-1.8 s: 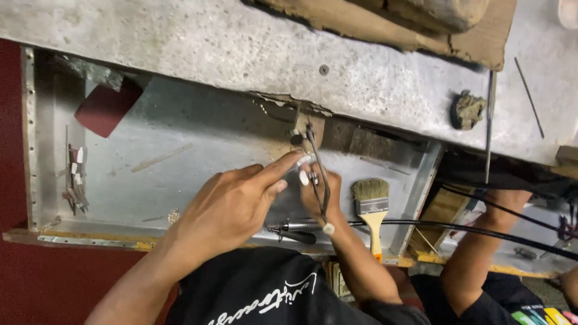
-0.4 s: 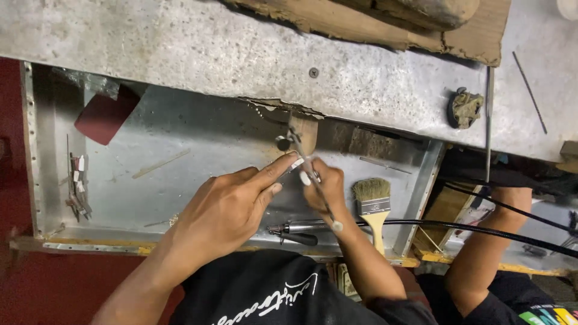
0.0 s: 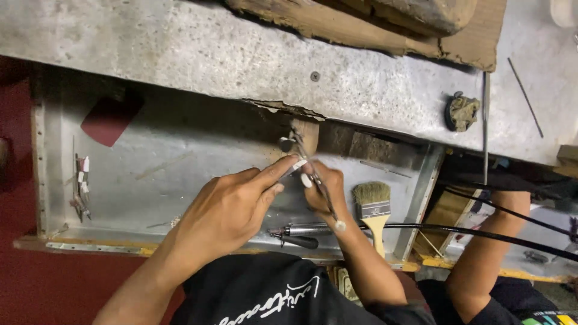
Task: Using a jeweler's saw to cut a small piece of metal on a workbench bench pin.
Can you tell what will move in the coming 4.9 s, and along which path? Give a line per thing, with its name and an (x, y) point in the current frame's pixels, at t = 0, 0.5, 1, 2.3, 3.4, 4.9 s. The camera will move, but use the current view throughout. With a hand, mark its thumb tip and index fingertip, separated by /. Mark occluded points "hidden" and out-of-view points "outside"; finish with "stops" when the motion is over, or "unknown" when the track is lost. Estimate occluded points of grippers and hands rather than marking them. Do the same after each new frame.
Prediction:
jeweler's saw: (314, 173) (314, 168) (314, 163) (314, 167) (330, 147) (332, 143)
dark metal pliers: (287, 172) (280, 168) (273, 178) (279, 168) (281, 164) (283, 164)
small metal piece: (305, 160) (299, 152) (297, 157) (298, 152) stops
left hand: (274, 194)/(296, 154) (271, 192)/(284, 150) (271, 195)/(281, 154) (263, 190)/(283, 152) (257, 191)/(286, 149) (269, 189)/(285, 144)
right hand: (305, 168)/(305, 178) (290, 174)/(292, 182) (294, 171)/(295, 178) (293, 176)/(292, 186) (308, 153)/(309, 172) (299, 153)/(311, 175)

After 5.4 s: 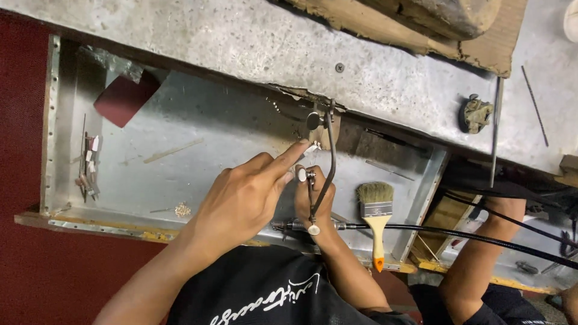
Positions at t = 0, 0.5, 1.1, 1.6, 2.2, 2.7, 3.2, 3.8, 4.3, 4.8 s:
jeweler's saw: (328, 165) (345, 150) (331, 160) (330, 170) (316, 159) (320, 171) (317, 159) (318, 170) (328, 172) (313, 156)
right hand: (307, 177)/(305, 182) (309, 155)/(307, 167) (313, 161)/(313, 168) (313, 171)/(317, 183) (313, 160)/(315, 172) (312, 171)/(314, 182) (317, 162)/(308, 166) (311, 171)/(308, 171) (316, 172)/(321, 188) (318, 165)/(315, 175)

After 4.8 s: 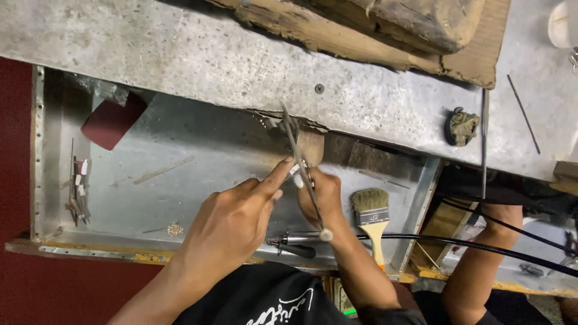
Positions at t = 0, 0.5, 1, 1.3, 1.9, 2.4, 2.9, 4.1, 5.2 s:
jeweler's saw: (303, 170) (294, 159) (301, 158) (311, 171) (322, 179) (427, 197) (476, 211) (441, 221) (392, 227)
dark metal pliers: (287, 176) (289, 174) (287, 174) (288, 174) (294, 187) (295, 201) (257, 212) (183, 158) (264, 200)
small metal piece: (301, 163) (302, 162) (298, 162) (302, 161) (310, 172) hidden hidden hidden hidden
left hand: (268, 202)/(287, 160) (269, 200)/(285, 162) (265, 200)/(288, 159) (272, 199)/(290, 157) (283, 207)/(295, 171) (277, 222)/(299, 190) (239, 230)/(264, 198) (201, 177)/(179, 158) (285, 218)/(283, 194)
right hand: (310, 179)/(306, 189) (301, 165)/(310, 182) (304, 169)/(312, 182) (301, 174)/(299, 180) (308, 184)/(309, 197) (323, 198)/(320, 187) (339, 202)/(333, 202) (341, 212)/(337, 211) (290, 219)/(299, 219)

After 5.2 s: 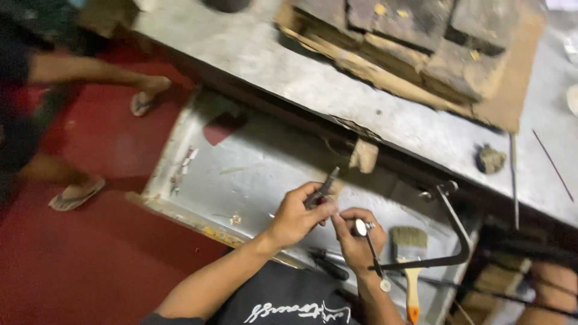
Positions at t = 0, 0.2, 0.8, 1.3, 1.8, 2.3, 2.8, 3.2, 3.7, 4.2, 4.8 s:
jeweler's saw: (424, 233) (429, 238) (468, 255) (473, 252) (484, 282) (478, 263) (389, 199) (360, 179) (368, 175) stops
dark metal pliers: (321, 191) (324, 191) (328, 197) (317, 190) (327, 202) (336, 209) (338, 172) stops
small metal piece: hidden (334, 197) (349, 207) (340, 207) (350, 211) (362, 206) (355, 162) (356, 165) (353, 163) stops
left hand: (335, 206)/(335, 191) (338, 203)/(337, 194) (345, 207)/(345, 187) (333, 201)/(334, 184) (327, 206)/(343, 190) (326, 215)/(347, 201) (330, 184)/(343, 163) (327, 191)/(346, 162) stops
right hand: (337, 214)/(344, 216) (338, 211)/(342, 211) (356, 209)/(352, 209) (347, 212)/(347, 207) (352, 211)/(354, 207) (361, 211)/(363, 205) (351, 198)/(344, 205) (348, 186)/(347, 194) (345, 183)/(343, 183) stops

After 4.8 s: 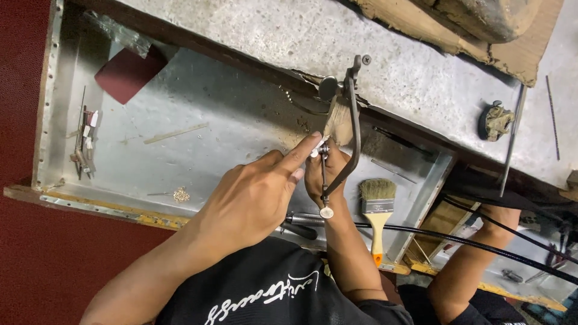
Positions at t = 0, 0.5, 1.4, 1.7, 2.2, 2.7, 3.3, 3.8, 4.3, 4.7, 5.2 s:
jeweler's saw: (349, 140) (341, 140) (330, 141) (330, 145) (328, 149) (325, 169) (312, 141) (330, 157) (337, 161) (340, 160) (341, 181)
dark metal pliers: (311, 153) (311, 151) (313, 148) (312, 150) (313, 149) (316, 147) (314, 151) (315, 148) (316, 146) (317, 147) (308, 173)
small metal piece: (327, 137) (327, 136) (327, 135) (328, 137) (329, 136) (328, 136) (328, 141) (329, 136) (330, 134) (330, 135) (339, 157)
left hand: (292, 178)/(316, 133) (289, 178)/(314, 133) (289, 176)/(317, 133) (292, 177)/(316, 135) (295, 177)/(316, 134) (297, 176)/(318, 133) (293, 174)/(316, 135) (296, 175)/(318, 134) (299, 174)/(320, 131) (296, 173)/(319, 133) (290, 192)/(313, 164)
right hand: (316, 155)/(312, 150) (316, 155)/(314, 147) (316, 149)/(322, 166) (324, 153)/(320, 163) (324, 154)/(313, 155) (320, 163)/(324, 178) (319, 151)/(336, 168) (319, 151)/(320, 172) (322, 158)/(326, 176) (321, 156)/(337, 179) (322, 168)/(326, 188)

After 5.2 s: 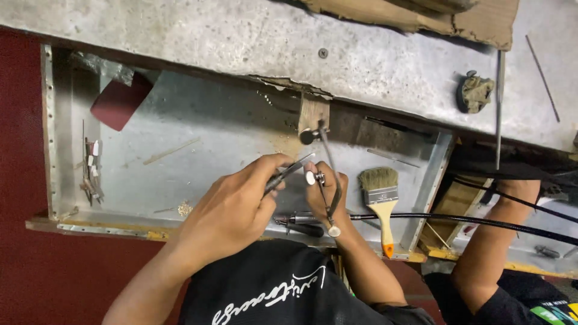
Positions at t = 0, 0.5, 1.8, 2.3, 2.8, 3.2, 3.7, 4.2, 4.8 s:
jeweler's saw: (331, 176) (322, 161) (324, 151) (320, 158) (323, 158) (323, 162) (326, 165) (322, 155) (351, 168)
dark metal pliers: (285, 173) (293, 165) (302, 159) (304, 158) (306, 157) (305, 155) (305, 155) (305, 157) (297, 174)
small metal piece: (313, 153) (318, 142) (315, 142) (314, 142) (317, 142) (316, 142) (317, 142) (317, 143) (315, 162)
left hand: (269, 194)/(289, 163) (278, 188)/(296, 153) (281, 185)/(304, 140) (289, 181)/(305, 140) (290, 181)/(306, 140) (289, 181)/(305, 140) (289, 182)/(307, 140) (290, 184)/(307, 140) (283, 195)/(299, 156)
right hand: (310, 166)/(318, 185) (303, 164)/(309, 178) (316, 160)/(317, 169) (309, 163)/(310, 176) (311, 165)/(318, 183) (311, 163)/(319, 181) (312, 165)/(321, 181) (311, 158)/(319, 174) (322, 166)/(327, 183)

